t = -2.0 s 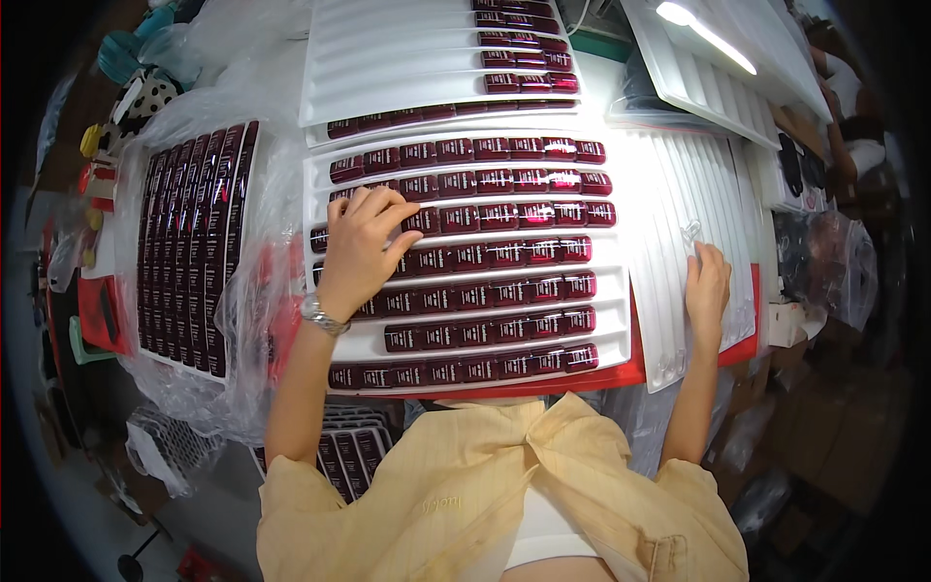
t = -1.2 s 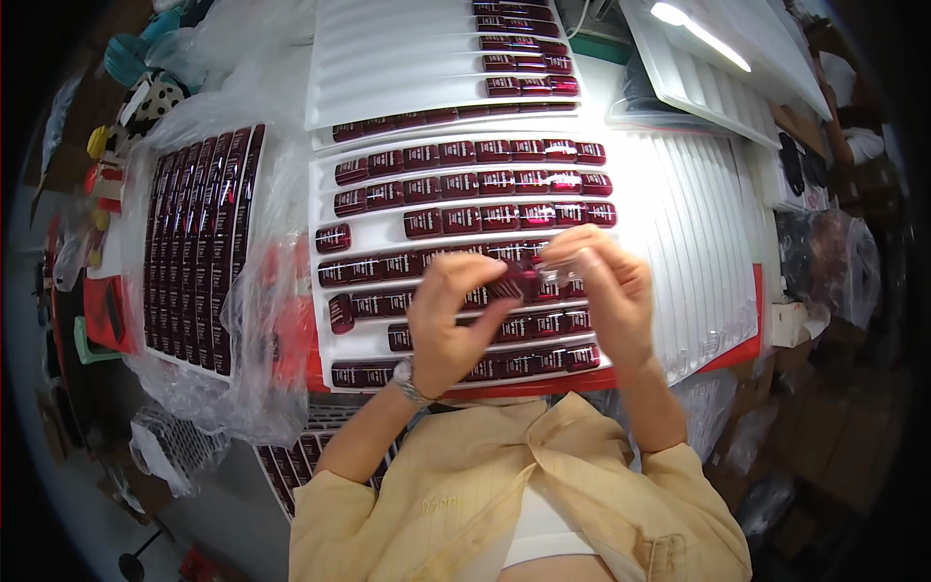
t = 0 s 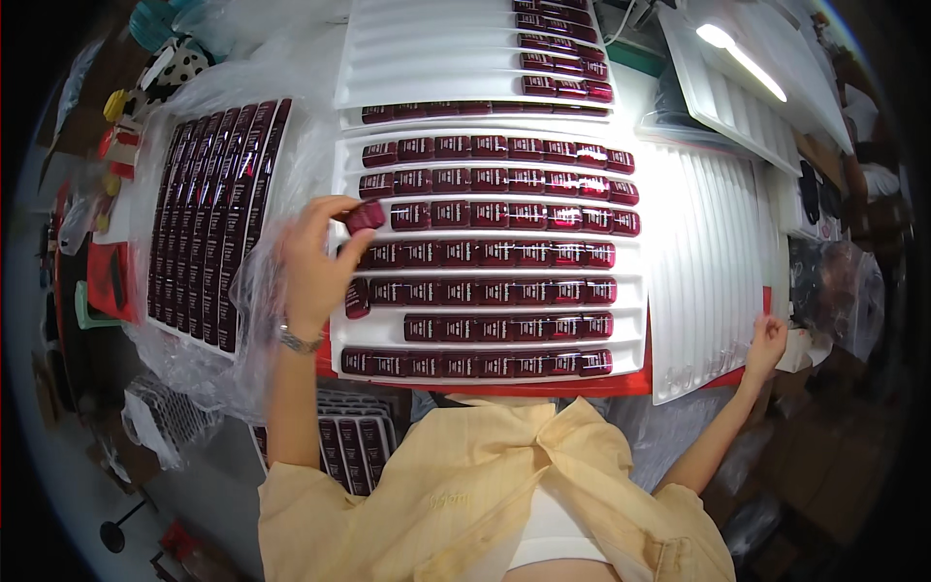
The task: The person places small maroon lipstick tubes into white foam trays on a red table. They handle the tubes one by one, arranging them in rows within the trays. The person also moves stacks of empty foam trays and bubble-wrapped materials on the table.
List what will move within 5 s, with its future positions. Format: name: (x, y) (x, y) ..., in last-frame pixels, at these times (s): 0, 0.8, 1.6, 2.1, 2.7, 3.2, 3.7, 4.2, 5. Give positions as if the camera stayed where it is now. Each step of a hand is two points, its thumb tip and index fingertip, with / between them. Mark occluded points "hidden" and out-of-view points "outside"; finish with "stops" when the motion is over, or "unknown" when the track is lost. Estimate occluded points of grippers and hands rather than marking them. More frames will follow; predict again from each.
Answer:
maroon lipstick tube: (364, 217) (529, 336) (427, 260) (375, 222) stops
maroon lipstick tube: (598, 255) (598, 255) (598, 255) (629, 275) (633, 260) stops
maroon lipstick tube: (564, 253) (564, 253) (564, 253) (564, 252) (563, 251) (565, 250) (575, 249) (592, 252) (592, 252)
maroon lipstick tube: (599, 291) (599, 291) (599, 291) (599, 291) (599, 291) (599, 291) (599, 291) (602, 290) (631, 303)
left hand: (367, 235)/(358, 204) (518, 351)/(527, 311) (486, 237)/(490, 214) (617, 291)/(621, 261) (571, 268)/(574, 236) (559, 264)/(561, 239) (566, 261)/(569, 236) (591, 298)/(594, 275) (621, 315)/(622, 291)
right hand: (759, 314)/(764, 313) (542, 329)/(548, 276) (731, 331)/(741, 329) (678, 259)/(678, 258) (675, 266)/(675, 255) (695, 323)/(713, 306) (699, 352)/(709, 350) (724, 282)/(701, 282) (653, 298)/(653, 290)

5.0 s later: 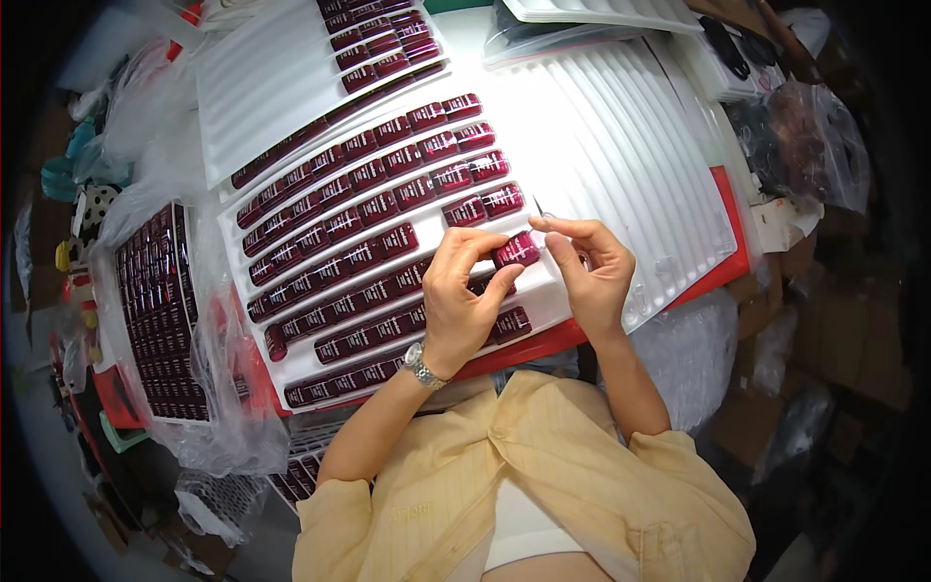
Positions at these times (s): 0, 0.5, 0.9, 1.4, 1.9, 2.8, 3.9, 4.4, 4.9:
maroon lipstick tube: hidden hidden (489, 277) (485, 248) stops
maroon lipstick tube: (496, 285) (496, 285) (496, 285) (496, 285) (498, 287) (527, 275) stops
maroon lipstick tube: (514, 323) (514, 323) (514, 323) (514, 323) (514, 323) (513, 317) (543, 305) stops
maroon lipstick tube: (477, 335) (477, 335) (477, 335) (477, 335) hidden hidden hidden (506, 346) (512, 319)
left hand: (519, 266)/(506, 241) (500, 263)/(491, 242) (489, 294)/(472, 265) (484, 267)/(473, 238) (493, 306)/(483, 277) (507, 337)/(501, 309) (534, 331)/(521, 290) (504, 362)/(494, 330) (508, 338)/(507, 310)
right hand: (549, 234)/(545, 225) (597, 217)/(594, 200) (514, 245)/(529, 233) (662, 259)/(675, 249) (541, 247)/(548, 248) (652, 237)/(657, 232) (638, 187)/(639, 168) (521, 329)/(526, 309) (720, 220)/(737, 213)

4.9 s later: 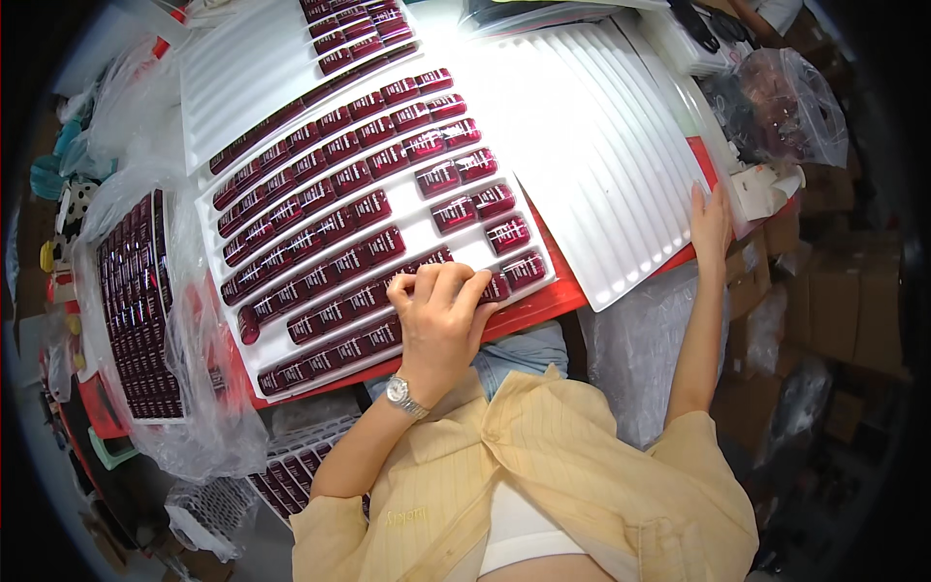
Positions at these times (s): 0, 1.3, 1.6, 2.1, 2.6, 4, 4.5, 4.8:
white grooved foam tray: (601, 150) (601, 150) (601, 150) (601, 150) (601, 150) (585, 153) (617, 165) (643, 221)
maroon lipstick tube: (433, 260) (428, 273) (451, 263) (469, 249) (468, 251) (468, 251) hidden hidden
left hand: (489, 309)/(485, 277) (443, 281)/(429, 260) (462, 269)/(445, 253) (463, 278)/(445, 257) (451, 344)/(432, 314) (492, 323)/(505, 308) (570, 290)/(574, 292) (603, 353)/(609, 361)
right hand: (698, 187)/(715, 180) (490, 264)/(464, 242) (528, 217)/(514, 198) (545, 182)/(534, 179) (437, 352)/(432, 291) (647, 256)/(631, 281) (642, 249)/(606, 263) (659, 282)/(648, 278)

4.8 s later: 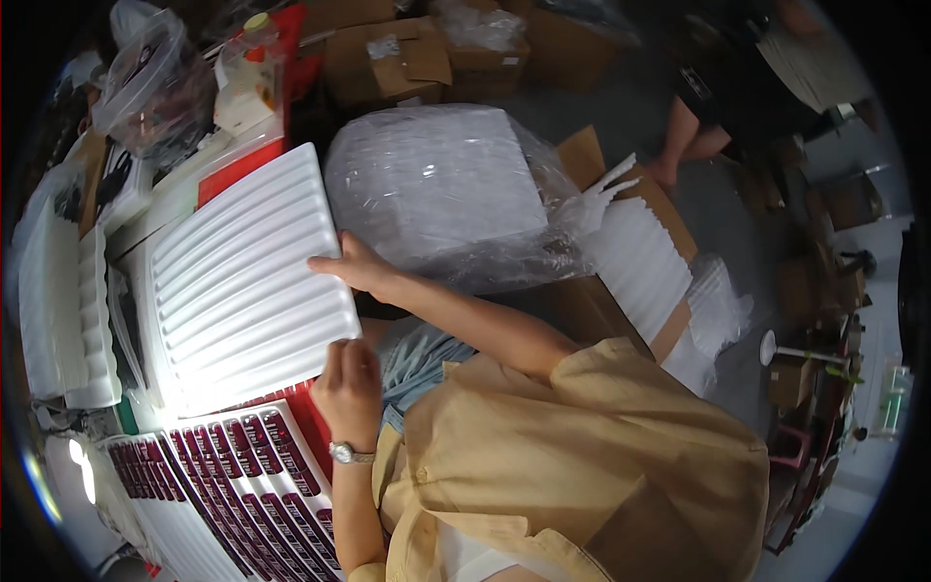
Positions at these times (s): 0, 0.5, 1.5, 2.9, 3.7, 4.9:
white grooved foam tray: (250, 284) (600, 117) (636, 212) (567, 245) stops
stack of white trays with clear plastic parts: (444, 178) (444, 178) (444, 178) (444, 178) (427, 190) (422, 191)
left hand: (357, 351)/(362, 349) (371, 330)/(375, 316) (369, 332)/(371, 326) (392, 302)/(390, 296) (347, 269)/(358, 268) (364, 242)/(372, 247)
right hand: (309, 256)/(321, 250) (652, 197)/(652, 192) (659, 241)/(661, 244) (552, 168)/(546, 182) (531, 123)/(533, 134) (500, 109)/(496, 116)

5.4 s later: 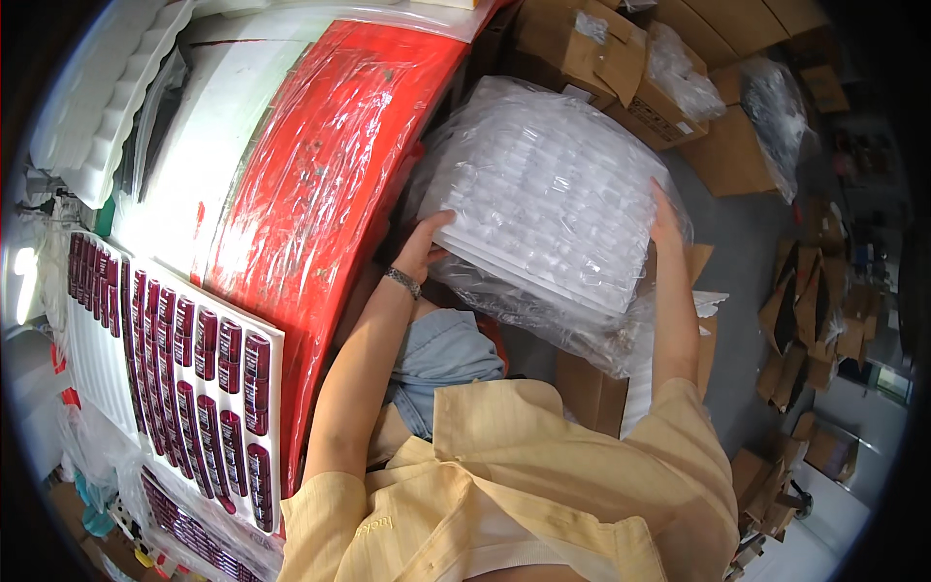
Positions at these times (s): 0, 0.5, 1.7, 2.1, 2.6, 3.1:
stack of white trays with clear plastic parts: (547, 198) (551, 200) (530, 234) (283, 122) (237, 155) (250, 155)
left hand: (452, 212)/(454, 217) (457, 208)/(455, 213) (321, 355)/(333, 280) (126, 205)/(161, 185) (108, 265)/(136, 247) (147, 454)/(145, 438)
right hand: (651, 180)/(644, 179) (658, 184)/(647, 184) (803, 234)/(776, 210) outside (434, 5)/(445, 8) (166, 196)/(155, 181)

